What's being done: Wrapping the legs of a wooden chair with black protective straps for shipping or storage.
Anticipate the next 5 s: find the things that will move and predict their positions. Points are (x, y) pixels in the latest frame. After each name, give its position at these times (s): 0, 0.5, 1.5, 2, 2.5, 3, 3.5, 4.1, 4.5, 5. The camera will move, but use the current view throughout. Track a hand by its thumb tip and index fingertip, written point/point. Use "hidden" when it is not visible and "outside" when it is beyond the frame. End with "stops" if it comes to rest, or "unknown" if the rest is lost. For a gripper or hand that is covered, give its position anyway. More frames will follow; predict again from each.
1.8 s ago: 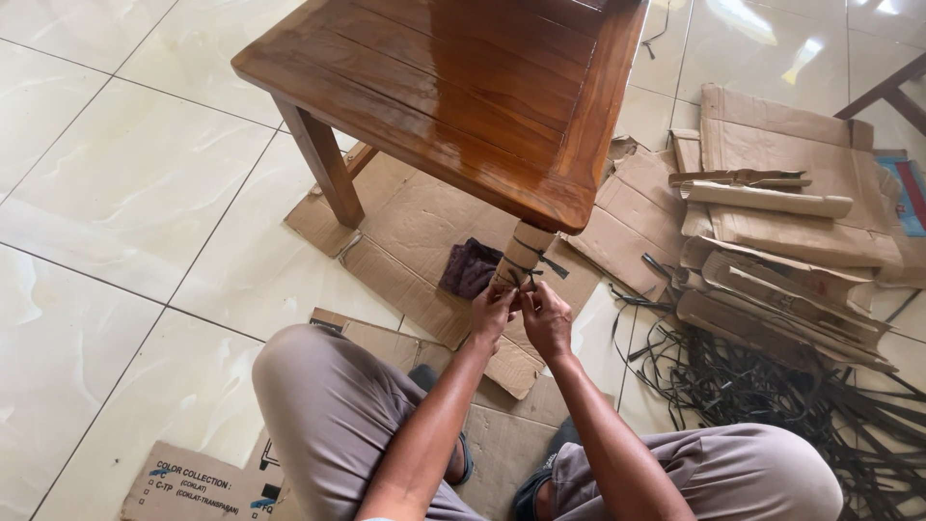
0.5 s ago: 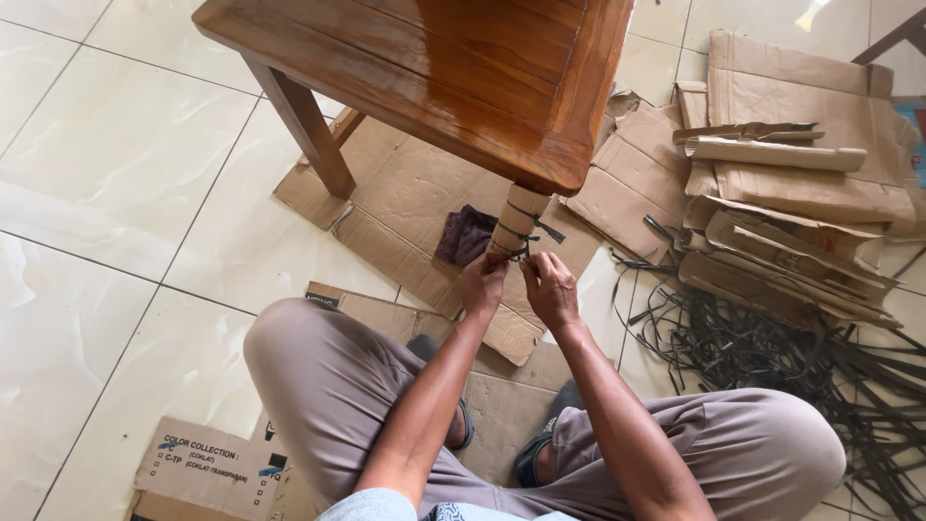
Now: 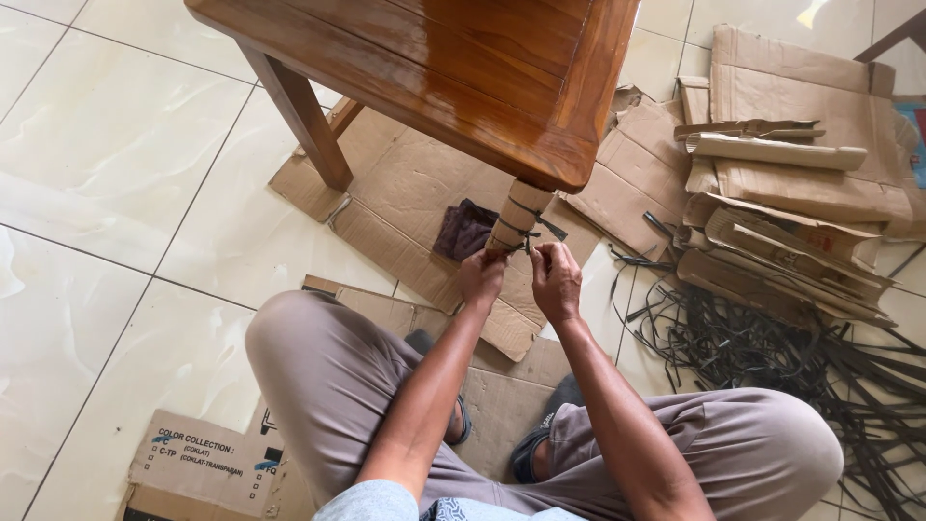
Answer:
black strap: hidden hidden hidden hidden (631, 293) (617, 293) (537, 287) (493, 254) (512, 221) (490, 239)
left hand: (508, 259)/(507, 254) (517, 258)/(511, 258) (526, 247)/(524, 255) (535, 309)/(534, 312) (560, 337)/(557, 338) (570, 328)/(566, 329) (549, 294)/(545, 296) (497, 253)/(492, 247) (508, 217)/(513, 214) (483, 241)/(488, 235)
right hand: (533, 250)/(537, 252) (531, 253)/(535, 255) (522, 267)/(528, 269) (564, 308)/(564, 309) (634, 334)/(641, 329) (618, 316)/(616, 310) (552, 322)/(553, 310) (599, 256)/(595, 263) (545, 236)/(547, 241) (537, 257)/(533, 259)

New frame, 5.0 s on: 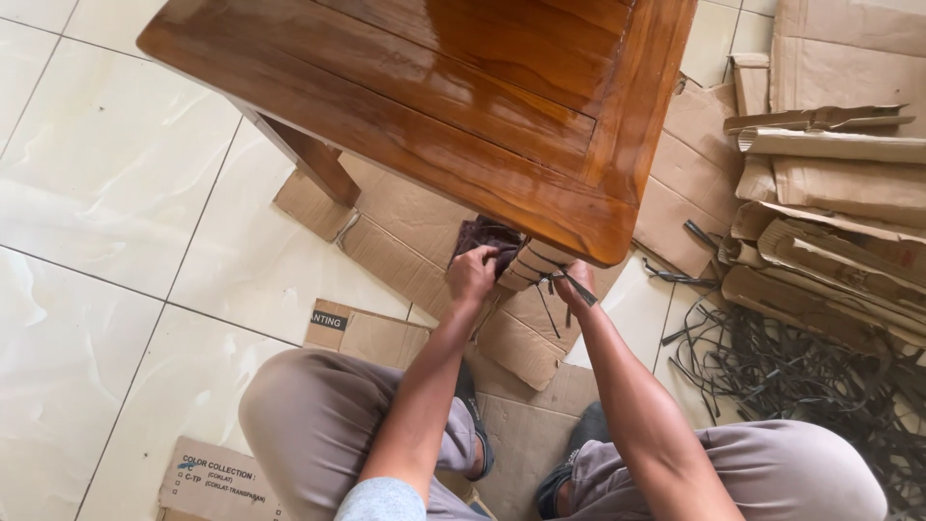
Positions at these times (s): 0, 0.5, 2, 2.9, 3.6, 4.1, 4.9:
black strap: (501, 252) (499, 275) (508, 301) (514, 309) (518, 287) (515, 286) (507, 287)
left hand: (492, 259)/(497, 252) (500, 283)/(498, 280) (508, 286)/(504, 279) (523, 287)/(512, 289) (513, 304)/(514, 299) (513, 302)/(513, 296) (506, 294)/(503, 290)
right hand: (552, 272)/(547, 273) (538, 289)/(539, 290) (543, 299)/(541, 289) (515, 318)/(515, 311) (512, 287)/(515, 283) (512, 295)/(508, 291) (510, 300)/(508, 300)

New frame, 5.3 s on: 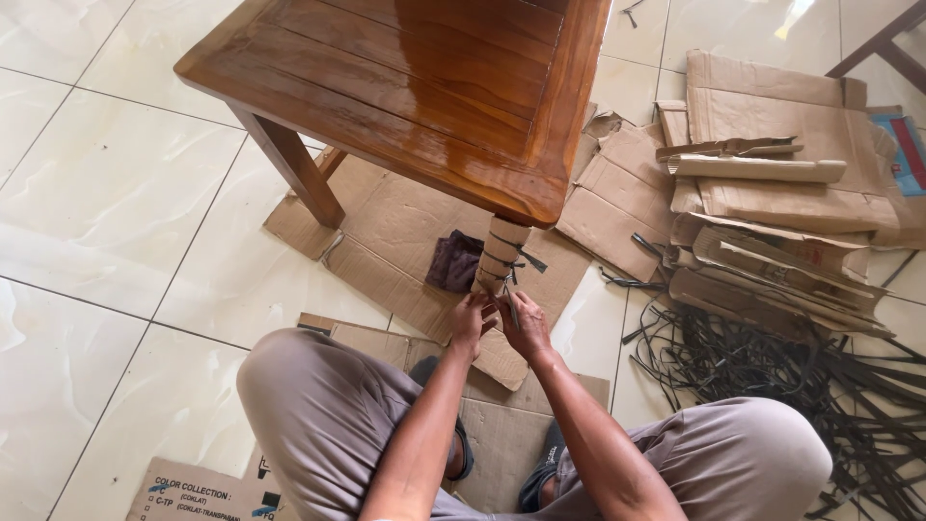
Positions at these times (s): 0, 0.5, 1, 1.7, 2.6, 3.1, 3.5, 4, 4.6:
left hand: (485, 290)/(488, 293) (493, 308)/(493, 298) (494, 309)/(491, 308) (481, 309)/(481, 304) (481, 308)/(491, 304) (503, 313)/(499, 307) (503, 317)/(500, 309) (494, 322)/(502, 320) (494, 322)/(501, 321)
right hand: (499, 303)/(497, 304) (498, 305)/(498, 302) (500, 311)/(495, 307) (512, 293)/(516, 295) (513, 294)/(516, 295) (498, 311)/(502, 315) (504, 319)/(503, 312) (497, 310)/(502, 306) (499, 308)/(499, 306)

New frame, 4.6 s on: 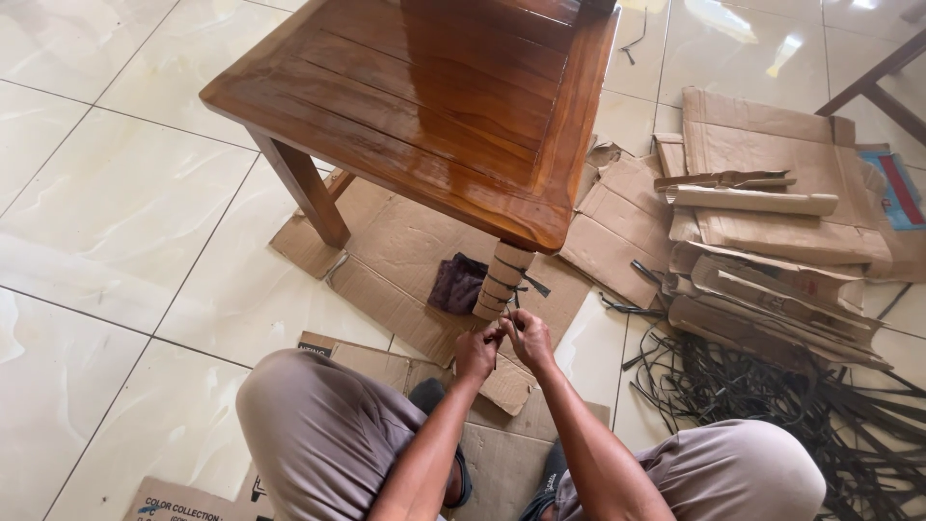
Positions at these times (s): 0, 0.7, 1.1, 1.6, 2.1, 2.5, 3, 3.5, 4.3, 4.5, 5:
black strap: (501, 321) (497, 317) (499, 314) (502, 318) (504, 312) (502, 312) (505, 310) (503, 307) (505, 301) (505, 302) (511, 289)
left hand: (497, 335)/(504, 334) (494, 325)/(498, 317) (491, 315)/(493, 316) (497, 318)/(497, 314) (499, 311)/(496, 312) (503, 312)/(501, 316) (504, 322)/(501, 313) (497, 315)/(492, 314) (494, 319)/(493, 322) (495, 315)/(493, 318) (507, 343)/(505, 339)
right hand: (502, 321)/(501, 319) (498, 323)/(497, 322) (501, 320)/(499, 318) (503, 320)/(502, 319) (503, 311)/(510, 308) (506, 317)/(502, 313) (508, 321)/(502, 316) (513, 317)/(514, 315) (514, 303)/(514, 306) (516, 303)/(516, 305) (570, 294)/(554, 300)

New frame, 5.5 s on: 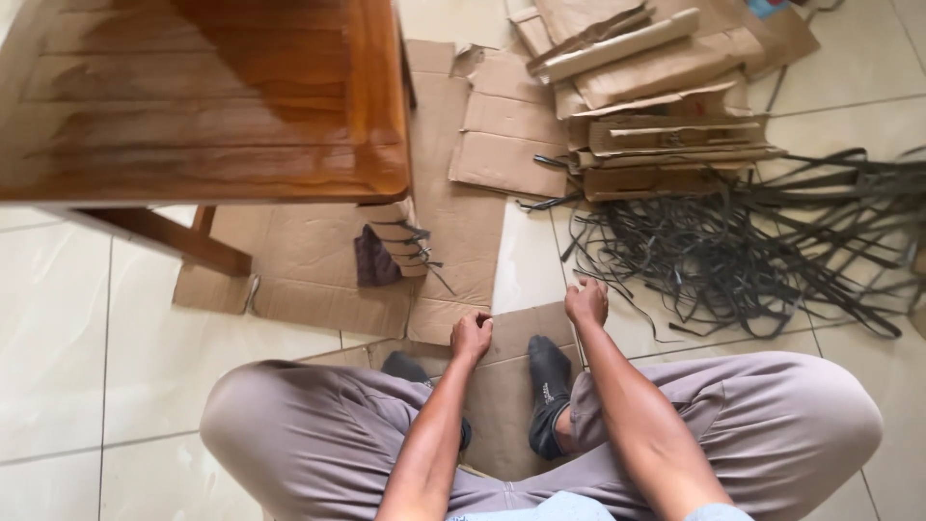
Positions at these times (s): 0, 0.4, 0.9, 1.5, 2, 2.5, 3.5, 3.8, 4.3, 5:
black strap: (605, 285) (620, 298) (575, 289) (558, 291) (515, 311) (495, 311) (460, 295) (451, 295) (462, 315) (463, 320)
left hand: (489, 322)/(489, 318) (494, 324)/(495, 320) (493, 322)/(495, 318) (491, 322)/(494, 318) (499, 300)/(495, 296) (472, 295)/(470, 295) (427, 271)/(384, 261) (423, 279)/(396, 261) (406, 296)/(402, 301) (406, 304)/(407, 303)
right hand: (572, 287)/(577, 281) (592, 297)/(589, 286) (557, 300)/(547, 291) (564, 313)/(554, 294) (515, 320)/(494, 314) (500, 327)/(499, 325) (444, 250)/(447, 245) (417, 248)/(418, 249) (433, 276)/(425, 262) (441, 282)/(440, 279)

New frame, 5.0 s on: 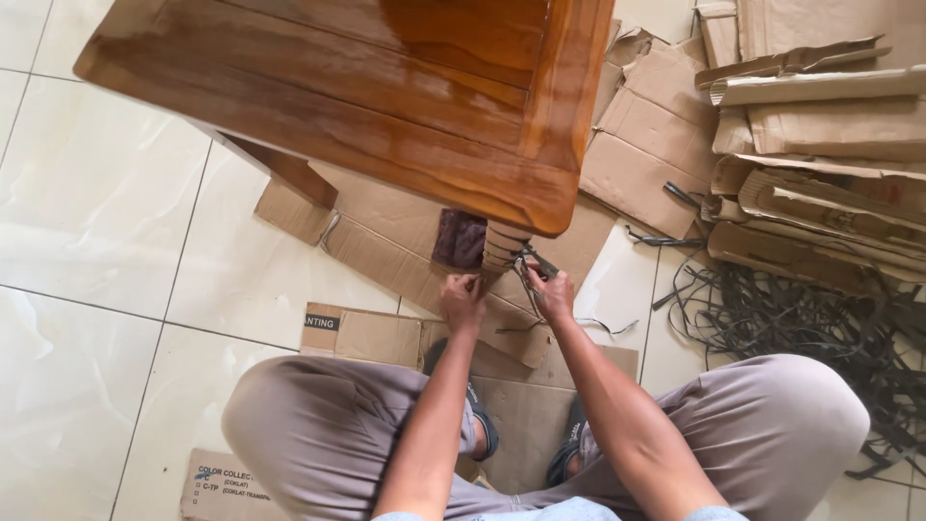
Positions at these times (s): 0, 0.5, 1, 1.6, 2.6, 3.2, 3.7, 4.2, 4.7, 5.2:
black strap: (532, 317) (516, 316) (511, 305) (512, 304) (504, 299) (506, 299) (505, 294) (506, 297) (509, 291) (512, 284)
left hand: (478, 280)/(479, 279) (497, 291)/(492, 287) (509, 285)/(506, 290) (508, 291)/(502, 291) (498, 296)/(498, 300) (500, 295)/(498, 296) (503, 298)/(503, 289) (500, 303)/(500, 302) (491, 301)/(488, 296) (500, 307)/(492, 290)
right hand: (523, 271)/(523, 266) (518, 299)/(518, 298) (509, 309)/(505, 310) (511, 305)/(512, 298) (506, 298)/(504, 299) (510, 298)/(512, 294) (510, 301)/(503, 296) (513, 301)/(513, 299) (525, 289)/(532, 284) (531, 290)/(534, 277)

